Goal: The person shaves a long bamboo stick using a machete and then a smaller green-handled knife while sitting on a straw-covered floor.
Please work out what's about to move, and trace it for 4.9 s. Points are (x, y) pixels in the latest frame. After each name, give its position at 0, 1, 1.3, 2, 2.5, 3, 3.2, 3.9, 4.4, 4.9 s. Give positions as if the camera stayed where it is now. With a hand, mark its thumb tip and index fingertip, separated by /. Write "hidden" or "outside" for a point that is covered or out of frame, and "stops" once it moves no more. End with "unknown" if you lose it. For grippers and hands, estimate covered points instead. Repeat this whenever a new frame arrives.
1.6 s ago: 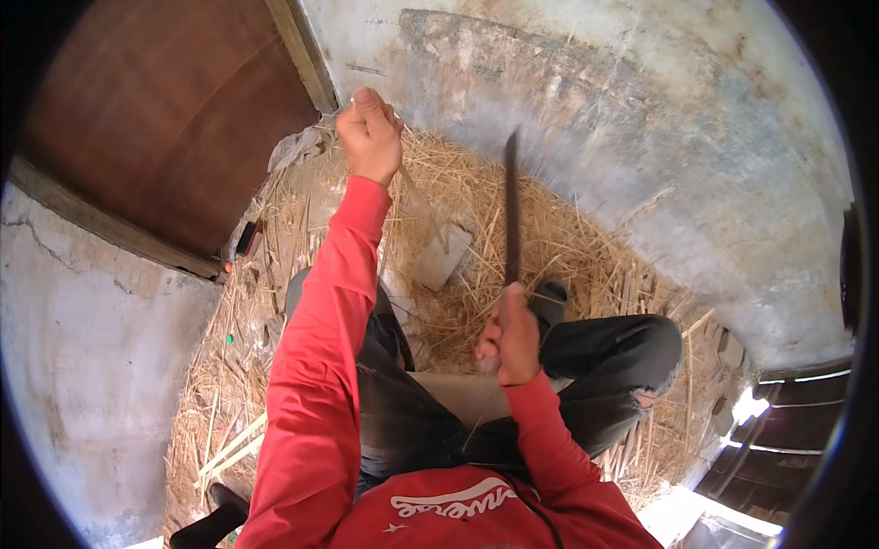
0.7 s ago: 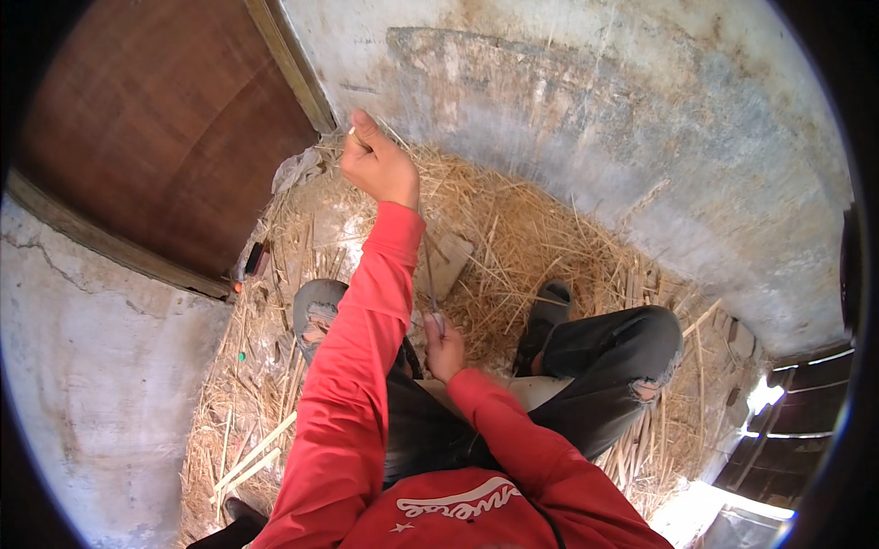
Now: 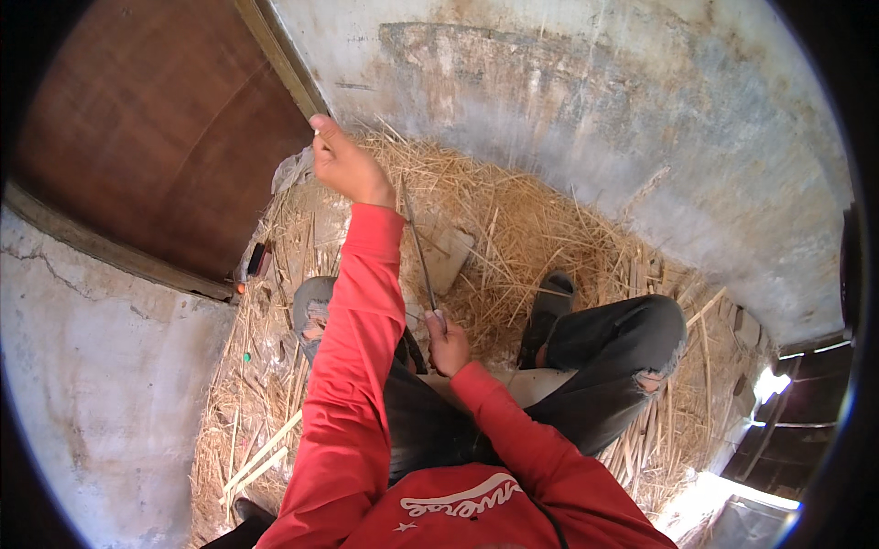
machete: (423, 264) (518, 202) (490, 216) (534, 183) (550, 193) (505, 239) (513, 216) (437, 286) (479, 267) (702, 290)
long bamboo stick: (401, 213) (427, 214) (415, 211) (414, 212) (410, 208) (417, 215) (398, 163) (379, 161) (411, 218) (431, 254)
left hand: (315, 120)/(348, 148) (373, 116)/(401, 142) (355, 125)/(387, 150) (352, 127)/(383, 152) (355, 133)/(375, 149) (358, 134)/(380, 147) (365, 132)/(389, 144) (353, 141)/(374, 151) (335, 168)/(350, 193) (404, 216)/(411, 222)
right hand: (429, 316)/(430, 329) (483, 307)/(472, 326) (491, 284)/(473, 314) (490, 291)/(477, 311) (527, 285)/(504, 308) (502, 293)/(489, 319) (471, 312)/(464, 324) (443, 319)/(449, 322) (483, 308)/(484, 324) (674, 364)/(674, 365)

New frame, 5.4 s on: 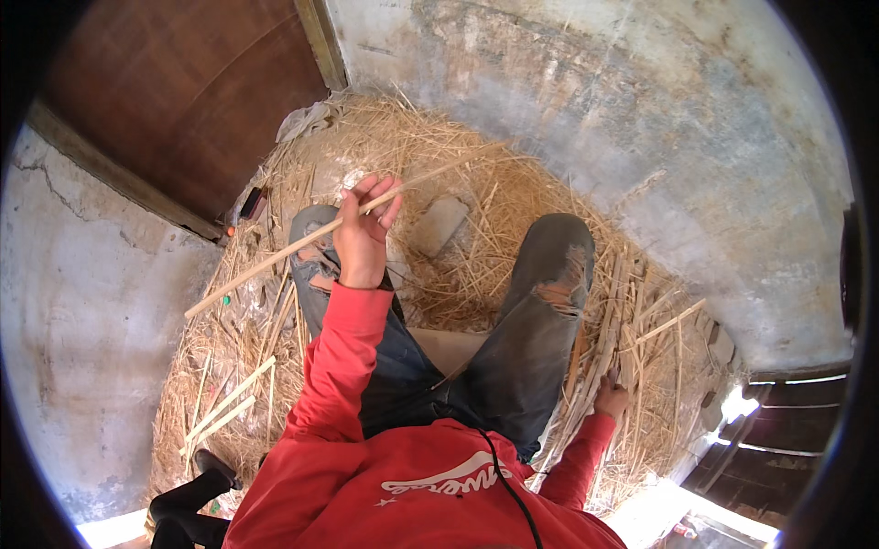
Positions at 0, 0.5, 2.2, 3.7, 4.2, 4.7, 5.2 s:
machete: (614, 336) hidden hidden hidden hidden (571, 314) (571, 314)
long bamboo stick: (343, 220) (434, 274) (498, 275) (492, 272) (536, 269) (692, 322) (660, 339)
left hand: (344, 190)/(374, 179) (380, 259)/(433, 237) (351, 387)/(342, 375) (357, 420)/(351, 408) (348, 430)/(343, 421) (340, 388)/(337, 380) (224, 232)/(225, 222)
right hand: (605, 373)/(605, 388) (612, 296)/(606, 283) (593, 280)/(584, 275) (591, 278)/(580, 275) (655, 295)/(646, 286) (720, 398)/(715, 388) (720, 392)/(719, 381)

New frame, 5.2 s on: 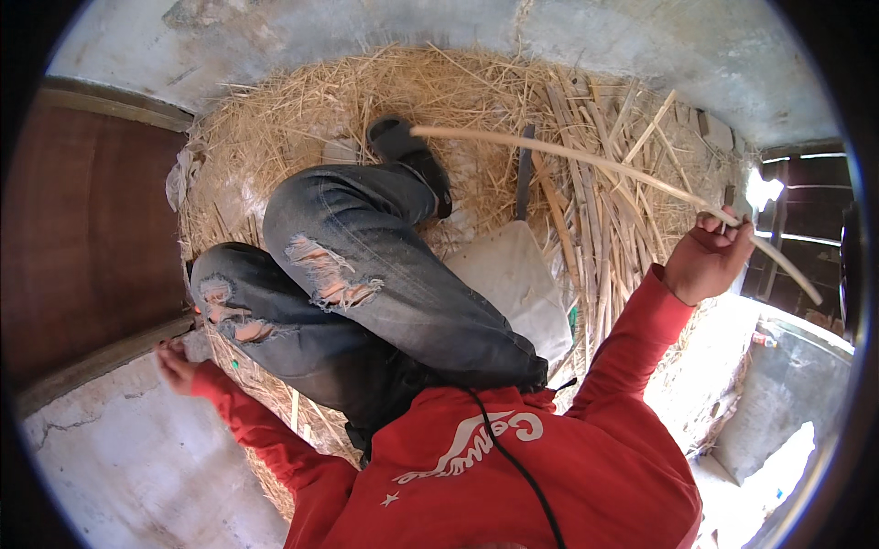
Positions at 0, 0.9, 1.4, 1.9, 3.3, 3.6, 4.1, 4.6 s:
long bamboo stick: (639, 176) (416, 167) (413, 174) (254, 141) (141, 186) (159, 176) (178, 191) (206, 242)
green-handled knife: (571, 318) (571, 318) hidden hidden (129, 156) (144, 189) (157, 176) outside
left hand: (166, 353)/(163, 343) (382, 296)/(412, 268) (371, 291)/(415, 273) (265, 252)/(277, 194) (143, 204)/(153, 175) (164, 200)/(167, 172) (188, 213)/(186, 184) (207, 258)/(215, 221)
right hand: (751, 228)/(744, 210) (566, 308)/(571, 309) (544, 321)/(549, 316) (569, 334)/(573, 331) (157, 162)/(172, 138) (172, 192)/(205, 168) (190, 143)/(228, 124) outside

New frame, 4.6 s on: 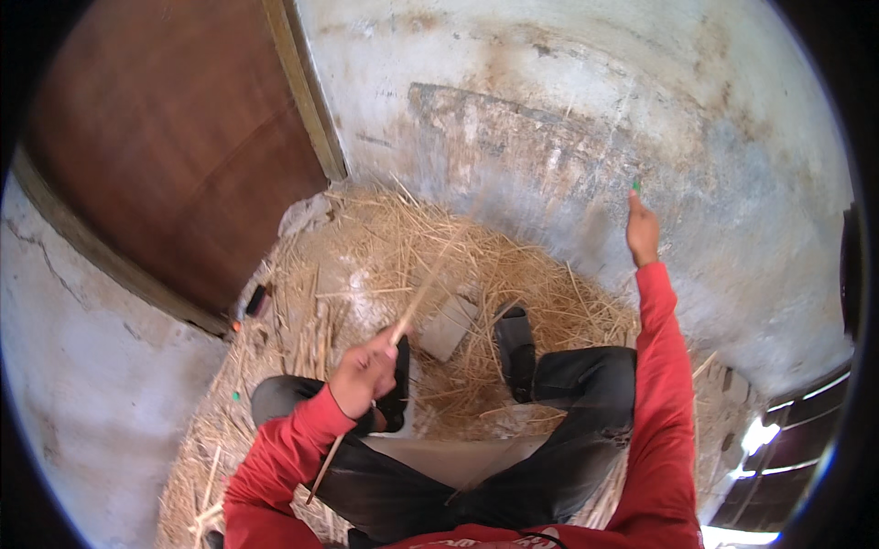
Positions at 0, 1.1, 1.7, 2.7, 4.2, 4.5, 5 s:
long bamboo stick: (398, 334) (447, 340) (411, 327) (413, 313) (424, 321) (423, 322) (402, 384)
green-handled knife: (636, 188) (568, 216) (594, 213) (457, 264) (454, 305) (464, 292) (607, 217)
left hand: (396, 348)/(413, 324) (442, 358)/(452, 332) (401, 339)/(422, 326) (412, 326)/(430, 317) (417, 334)/(436, 319) (417, 337)/(436, 323) (392, 401)/(416, 392)
right hand: (626, 193)/(624, 213) (555, 213)/(570, 240) (584, 211)/(591, 231) (460, 264)/(486, 274) (446, 318)/(478, 322) (455, 304)/(487, 306) (596, 213)/(608, 236)

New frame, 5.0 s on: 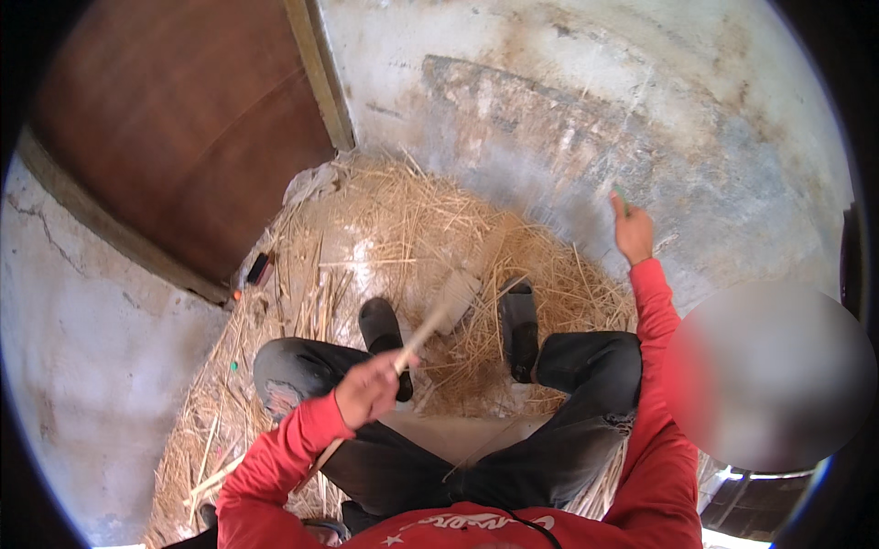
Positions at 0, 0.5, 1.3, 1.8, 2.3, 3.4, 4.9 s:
long bamboo stick: (407, 354) (421, 289) (429, 328) (414, 324) (419, 311) (447, 311) (417, 306)
green-handled knife: (621, 200) (468, 268) (552, 193) (608, 192) (449, 303) (545, 191) (442, 298)
left hand: (396, 372)/(420, 363) (414, 310)/(422, 284) (421, 341)/(433, 314) (402, 355)/(409, 324) (418, 331)/(426, 301) (423, 350)/(441, 323) (424, 324)/(418, 295)
right hand: (610, 195)/(620, 219) (460, 278)/(484, 286) (531, 199)/(548, 219) (596, 193)/(603, 208) (445, 311)/(470, 309) (521, 198)/(516, 205) (440, 307)/(464, 304)

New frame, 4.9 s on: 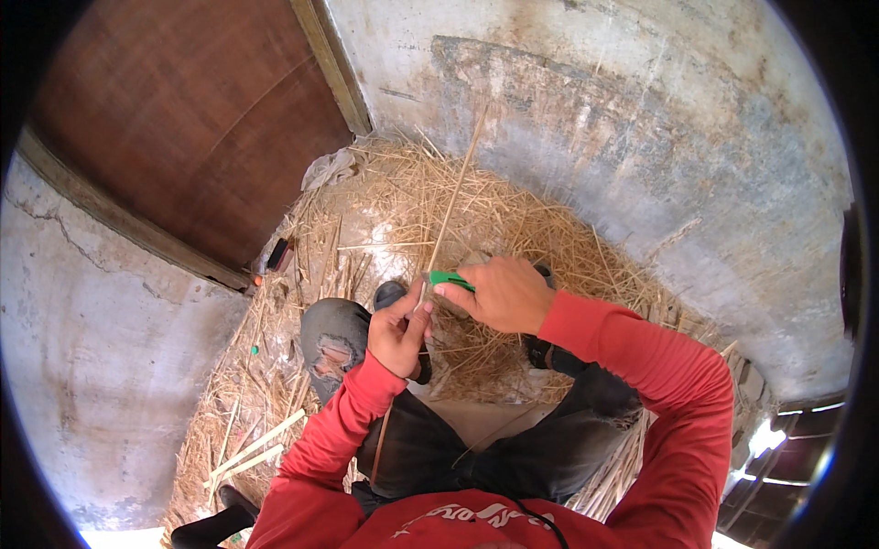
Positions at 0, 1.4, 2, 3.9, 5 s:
long bamboo stick: (424, 288) (426, 309) (436, 322) (438, 328) (454, 336)
green-handled knife: (449, 280) (499, 225) (529, 197) (544, 181) (587, 173)
left hand: (431, 307)/(426, 278) (427, 325)/(433, 295) (436, 336)/(443, 308) (434, 346)/(446, 317) (437, 354)/(456, 341)
right hand: (445, 289)/(472, 287) (488, 235)/(504, 239) (525, 194)/(544, 213) (544, 194)/(554, 206) (573, 168)/(580, 188)

